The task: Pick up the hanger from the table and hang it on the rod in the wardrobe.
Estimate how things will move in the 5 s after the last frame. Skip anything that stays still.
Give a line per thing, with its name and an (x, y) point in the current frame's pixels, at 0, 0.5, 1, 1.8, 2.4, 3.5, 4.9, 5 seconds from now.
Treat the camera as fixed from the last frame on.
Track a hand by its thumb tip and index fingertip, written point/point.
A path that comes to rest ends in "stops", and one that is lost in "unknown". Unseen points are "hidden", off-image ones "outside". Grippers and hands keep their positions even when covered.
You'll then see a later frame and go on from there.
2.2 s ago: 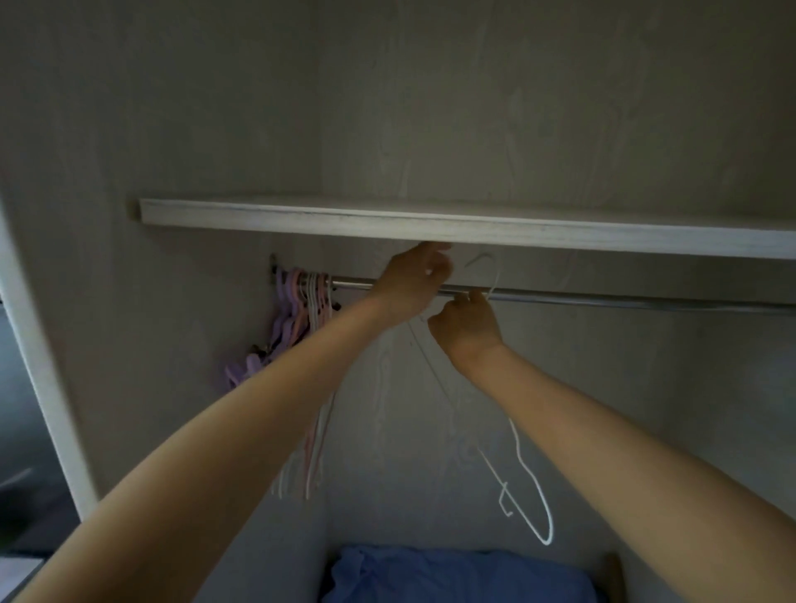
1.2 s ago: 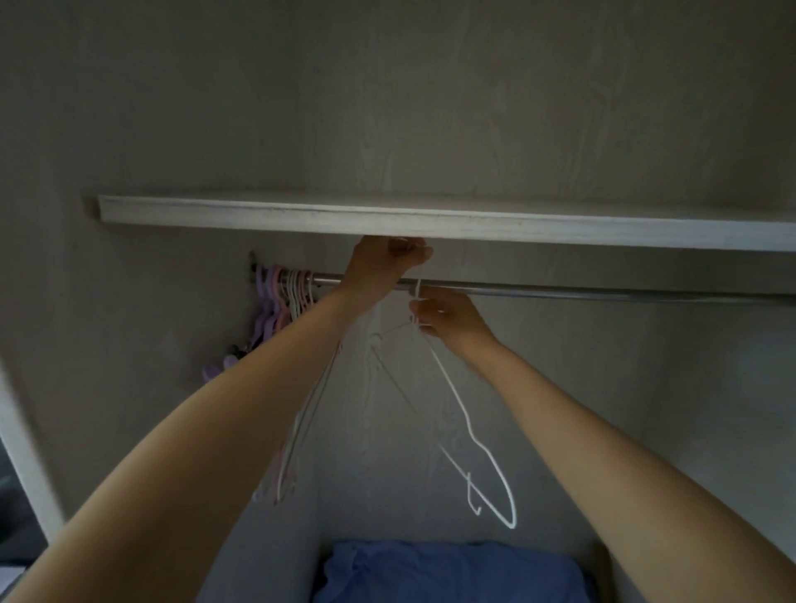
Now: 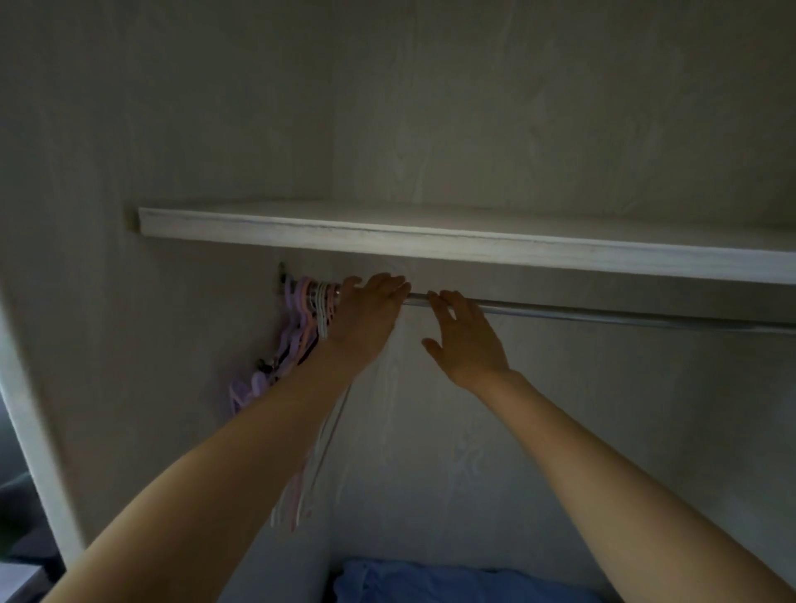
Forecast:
left hand: (375, 327)/(395, 298) (355, 320)/(359, 275) (361, 319)/(382, 278) (477, 405)/(484, 393) outside outside outside outside
right hand: (422, 332)/(433, 285) (419, 342)/(433, 284) (415, 344)/(418, 285) (534, 411)/(519, 389) outside outside unknown

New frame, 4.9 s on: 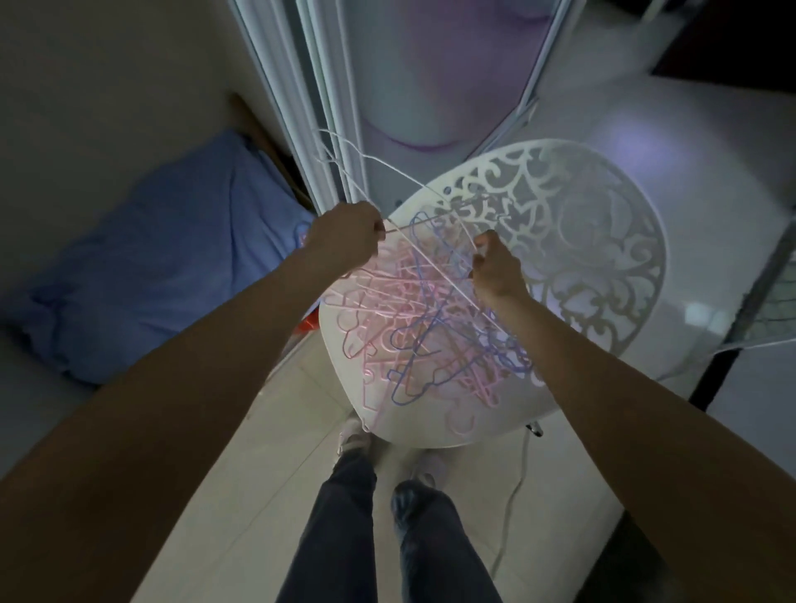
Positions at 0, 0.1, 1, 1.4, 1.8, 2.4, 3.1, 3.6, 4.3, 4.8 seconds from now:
pink wire hanger: (383, 236) (367, 225) outside outside hidden hidden hidden hidden hidden hidden
white wire hanger: (429, 236) (421, 217) outside outside outside hidden hidden hidden hidden hidden
left hand: (375, 228)/(376, 231) (368, 213)/(363, 208) outside outside unknown
right hand: (485, 257)/(475, 243) (478, 247)/(467, 236) (38, 81)/(2, 85) outside outside unknown

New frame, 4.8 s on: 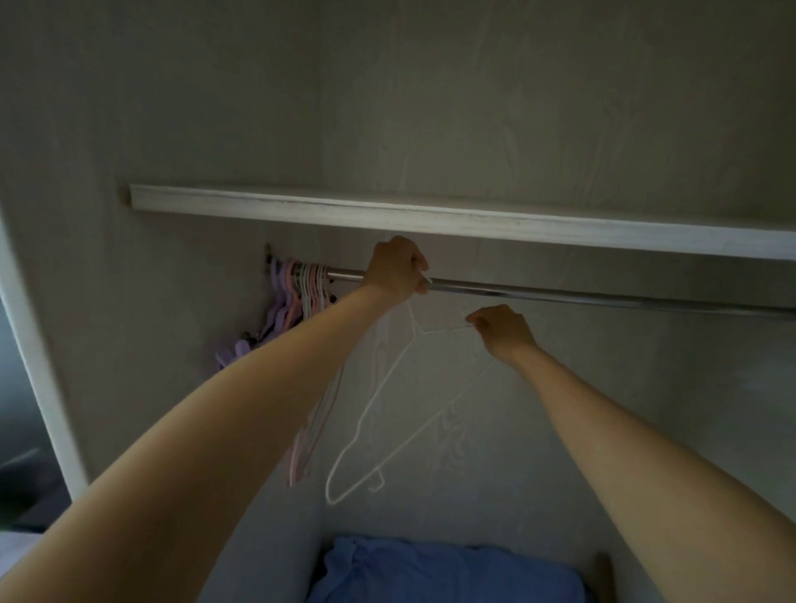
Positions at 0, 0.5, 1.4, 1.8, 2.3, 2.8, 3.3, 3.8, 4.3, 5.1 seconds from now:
white wire hanger: (417, 385) (415, 376) (408, 378) (363, 387) (332, 387) (322, 396) hidden hidden hidden hidden
left hand: (416, 275)/(419, 271) (411, 266)/(417, 272) (386, 281)/(391, 272) (381, 298)/(391, 258) (362, 301)/(374, 261) (362, 298)/(366, 261) (453, 361)/(456, 346) outside outside outside
right hand: (483, 317)/(467, 315) (446, 303)/(437, 271) (445, 308)/(435, 269) (425, 323)/(414, 267) (426, 322)/(414, 268) (421, 318)/(413, 267) (503, 379)/(497, 354) outside outside outside

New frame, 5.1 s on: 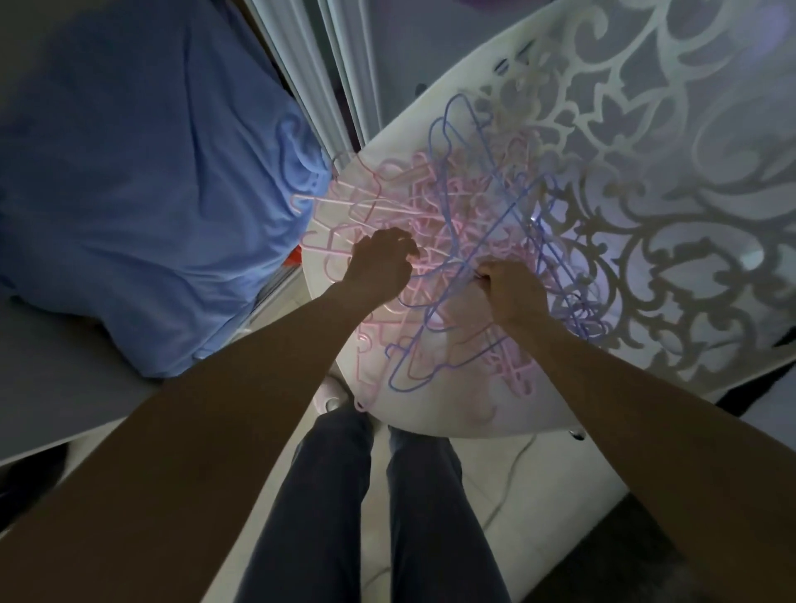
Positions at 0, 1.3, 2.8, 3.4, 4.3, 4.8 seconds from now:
light blue wire hanger: (510, 224) outside hidden hidden hidden hidden

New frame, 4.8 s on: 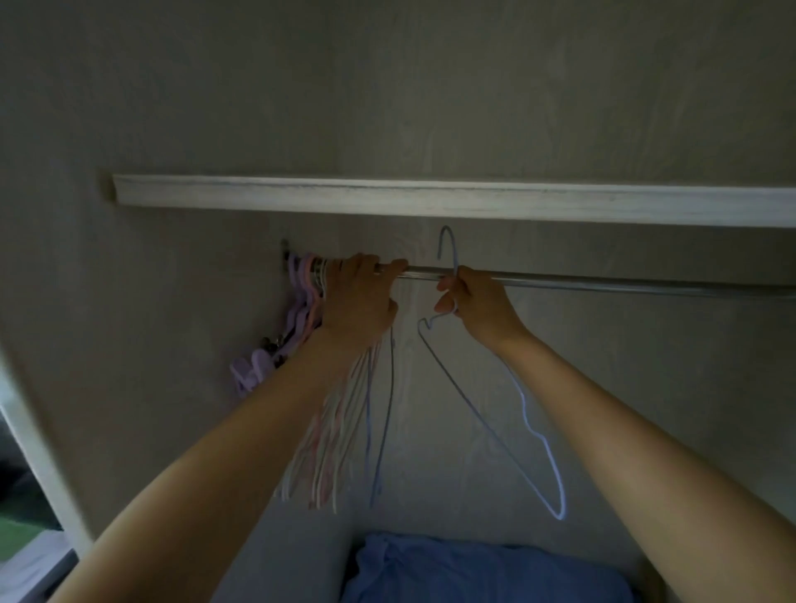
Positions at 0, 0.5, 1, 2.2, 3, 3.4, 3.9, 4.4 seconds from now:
blue wire hanger: (383, 398) (366, 400) (361, 416) (348, 417) hidden hidden hidden hidden
light blue wire hanger: (495, 392) (469, 394) (412, 375) (365, 411) hidden hidden hidden hidden
left hand: (387, 301)/(400, 256) (381, 298)/(392, 257) (437, 302)/(453, 254) (360, 290)/(364, 254) outside outside outside outside
right hand: (456, 279)/(440, 289) (437, 317)/(436, 305) (482, 288)/(470, 266) (457, 312)/(451, 260) outside outside unknown

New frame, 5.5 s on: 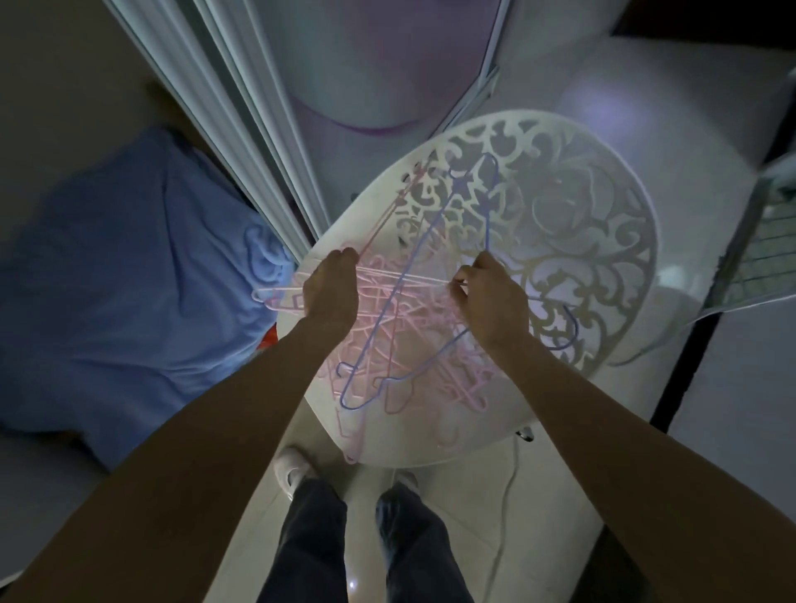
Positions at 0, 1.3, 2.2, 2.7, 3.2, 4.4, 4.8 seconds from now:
tangled blue and pink hangers: (429, 292) (389, 295) (373, 281) (380, 268) (374, 277) (355, 281) (317, 267)
thin pink hanger: (371, 267) (322, 274) (303, 294) (302, 253) (284, 256) (264, 250) (248, 223)
left hand: (339, 269)/(349, 254) (279, 290)/(302, 287) (288, 272)/(305, 270) (275, 264)/(293, 260) (269, 285)/(279, 271) (246, 295)/(256, 290) (229, 263)/(233, 257)
right hand: (455, 275)/(459, 277) (414, 341)/(409, 338) (403, 287)/(396, 291) (414, 326)/(399, 312) (406, 282)/(394, 282) (385, 289)/(368, 279) (352, 267)/(336, 253)

